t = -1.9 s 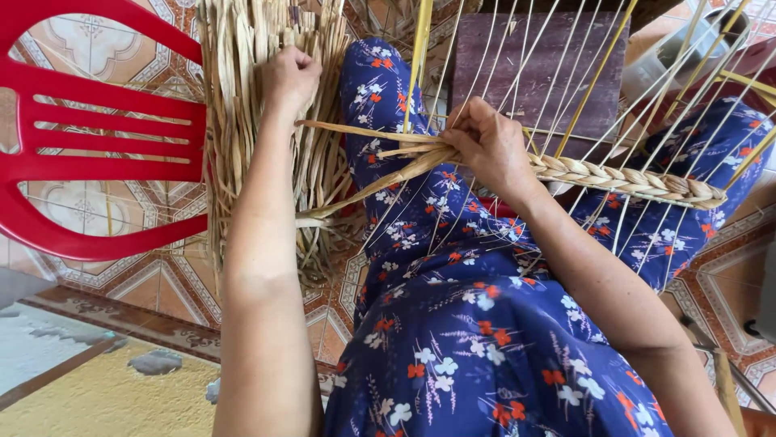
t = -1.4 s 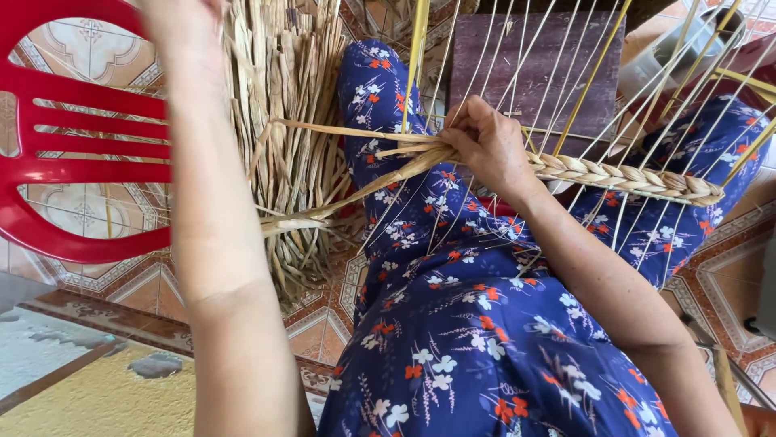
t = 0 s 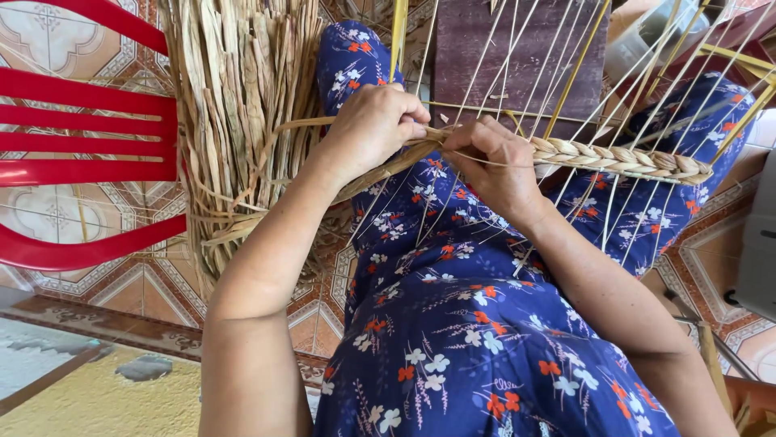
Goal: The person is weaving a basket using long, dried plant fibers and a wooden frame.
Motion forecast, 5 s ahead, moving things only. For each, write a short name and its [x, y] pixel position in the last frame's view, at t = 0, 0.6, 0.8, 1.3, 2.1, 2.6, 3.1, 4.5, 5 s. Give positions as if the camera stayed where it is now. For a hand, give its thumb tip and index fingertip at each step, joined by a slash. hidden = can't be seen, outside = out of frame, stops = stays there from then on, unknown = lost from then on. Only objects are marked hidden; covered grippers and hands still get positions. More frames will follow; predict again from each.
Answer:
long dried fiber strand: [346, 188] [364, 166] [341, 176] [311, 158] [290, 64] [357, 122] [305, 123] [376, 32] [355, 34]
left hand: [427, 132]/[423, 124] [420, 161]/[413, 131] [410, 147]/[411, 124] [397, 137]/[392, 128] [359, 59]/[373, 70] [396, 117]/[370, 76] [398, 150]/[392, 122] [387, 147]/[373, 142] [384, 94]/[400, 87]
right hand: [444, 155]/[451, 146] [437, 107]/[444, 105] [436, 109]/[444, 107] [411, 135]/[416, 113] [423, 108]/[425, 101] [410, 118]/[406, 112] [412, 108]/[417, 103] [402, 106]/[416, 88] [394, 106]/[399, 108]

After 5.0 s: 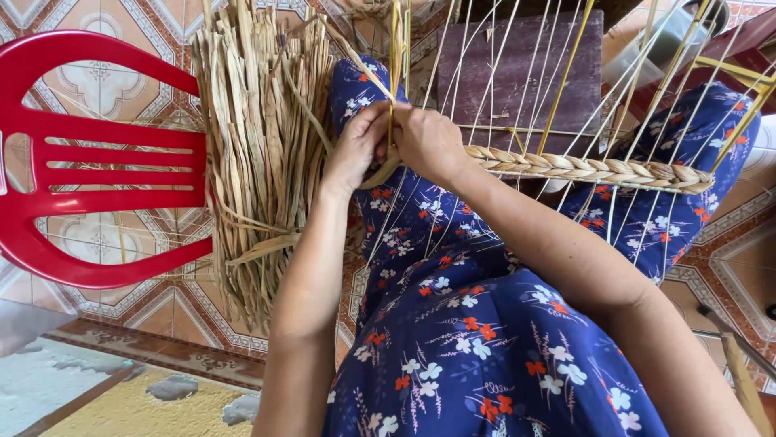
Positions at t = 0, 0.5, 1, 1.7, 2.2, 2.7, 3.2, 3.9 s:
yellow basket frame with strings and braided edge: [553, 119] [559, 115] [559, 118] [556, 125] [552, 124] [557, 116] [538, 98] [491, 61]
long dried fiber strand: [358, 61] [366, 93] [278, 118] [288, 122] [296, 129] [317, 148] [295, 126] [270, 119]
left hand: [387, 114]/[401, 107] [362, 110]/[357, 106] [194, 114]/[220, 118] [392, 162]/[381, 145] [376, 139]/[378, 137] [384, 130]/[396, 119] [388, 127]/[393, 116] [375, 118]/[375, 113]
right hand: [396, 124]/[402, 126] [438, 100]/[425, 94] [393, 107]/[388, 101] [357, 117]/[366, 108] [355, 124]/[357, 114] [419, 112]/[423, 72] [431, 117]/[420, 111] outside

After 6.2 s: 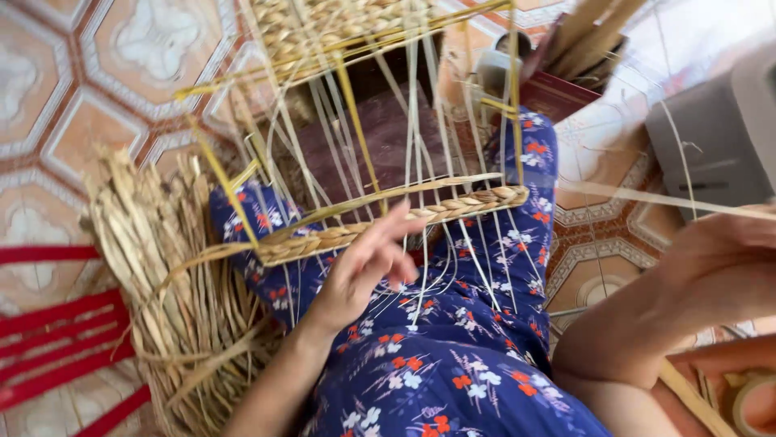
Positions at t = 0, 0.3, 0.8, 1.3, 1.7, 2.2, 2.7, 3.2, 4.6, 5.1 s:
yellow basket frame with strings and braided edge: [361, 140] [361, 140] [361, 140] [361, 140] [361, 140] [382, 153] [398, 148] [394, 155] stops
long dried fiber strand: [206, 255] [206, 255] [206, 255] [206, 255] [206, 255] [206, 255] [206, 255] [260, 290] [373, 268] [396, 170]
thin white binding strip: hidden [406, 278] [333, 254] [264, 254] [236, 191] [224, 279] [245, 272] [236, 265] hidden hidden
left hand: [378, 249]/[395, 211] [315, 219]/[332, 189] [320, 257]/[336, 236] [175, 264]/[204, 253] [290, 346]/[307, 333] [226, 293]/[217, 283] [249, 279]/[248, 274] [235, 272]/[223, 263] [253, 258]/[249, 246] [246, 247]/[244, 247]

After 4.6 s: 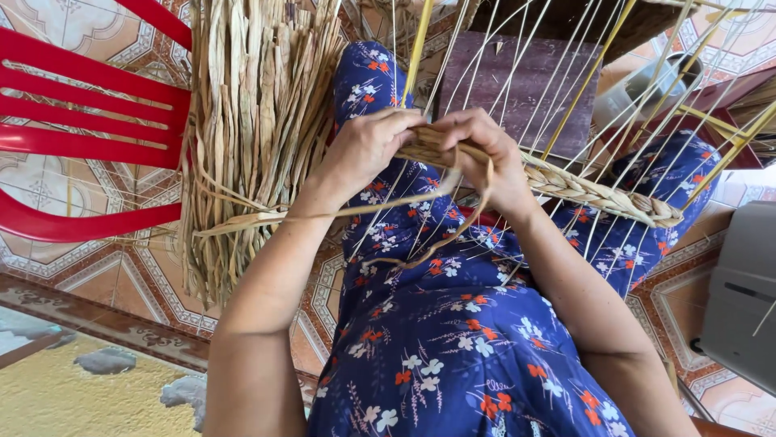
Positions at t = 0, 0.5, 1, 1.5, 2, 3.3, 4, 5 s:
long dried fiber strand: [473, 206] [574, 122] [494, 87] [505, 54] [512, 178] [511, 173] [505, 213] [565, 77]
left hand: [415, 133]/[422, 118] [410, 118]/[409, 116] [412, 111]/[414, 110] [416, 126]/[419, 126] [416, 119]/[423, 120] [436, 122]/[434, 122] [427, 94]/[430, 88] [455, 131]/[447, 128]
right hand: [446, 156]/[444, 146] [472, 128]/[458, 99] [490, 135]/[476, 136] [458, 135]/[450, 109] [550, 204]/[558, 195] [487, 128]/[469, 131] [519, 172]/[540, 167] [515, 159]/[512, 147]

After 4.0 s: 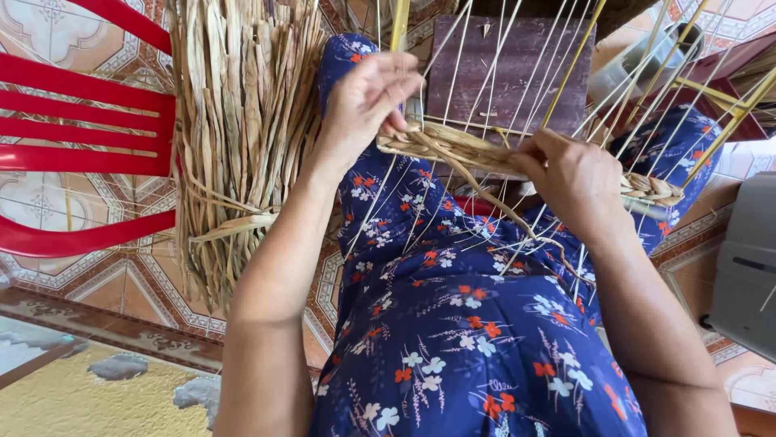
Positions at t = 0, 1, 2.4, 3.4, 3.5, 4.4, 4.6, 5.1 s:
long dried fiber strand: [497, 204] [551, 61] [526, 167] [568, 197] [572, 73] [515, 185] [513, 188] [578, 137]
left hand: [409, 87]/[413, 80] [443, 123]/[434, 121] [436, 105]/[444, 96] [452, 126]/[451, 125] [451, 121]/[452, 120] [454, 105]/[457, 96] [476, 120]/[474, 111] [490, 142]/[481, 142]
right hand: [510, 162]/[531, 155] [501, 149]/[497, 137] [562, 189]/[569, 176] [486, 124]/[489, 106] [491, 120]/[491, 118] [512, 183]/[531, 168] [500, 192]/[515, 183] [644, 156]/[649, 144]

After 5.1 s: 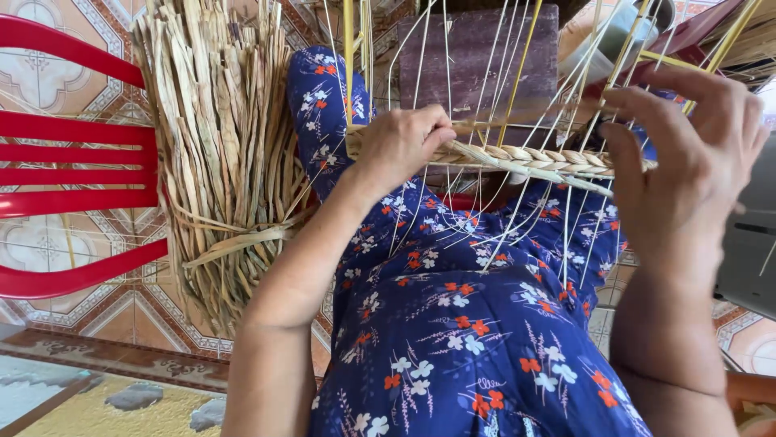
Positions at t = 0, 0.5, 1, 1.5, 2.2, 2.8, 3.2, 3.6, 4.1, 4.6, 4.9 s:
long dried fiber strand: [533, 121] [536, 79] [529, 96] [528, 121] [531, 150] [531, 158] [531, 160] [513, 158] [480, 175] [555, 92] [561, 96]
left hand: [454, 137]/[446, 137] [438, 127]/[440, 119] [448, 119]/[446, 118] [455, 130]/[456, 128] [434, 118]/[435, 104] [460, 131]/[453, 127] [460, 126]/[455, 126] [467, 131]/[471, 126] [474, 120]/[466, 101] [481, 135]/[473, 136] [471, 129]/[467, 124]
right hand: [591, 133]/[593, 122] [468, 108]/[465, 99] [516, 124]/[511, 111] [497, 140]/[511, 132] [538, 165]/[542, 151] [484, 137]/[489, 134] [473, 137]/[471, 134] [515, 149]/[529, 143] [486, 180]/[494, 171] [539, 128]/[543, 112] [499, 111]/[496, 104]

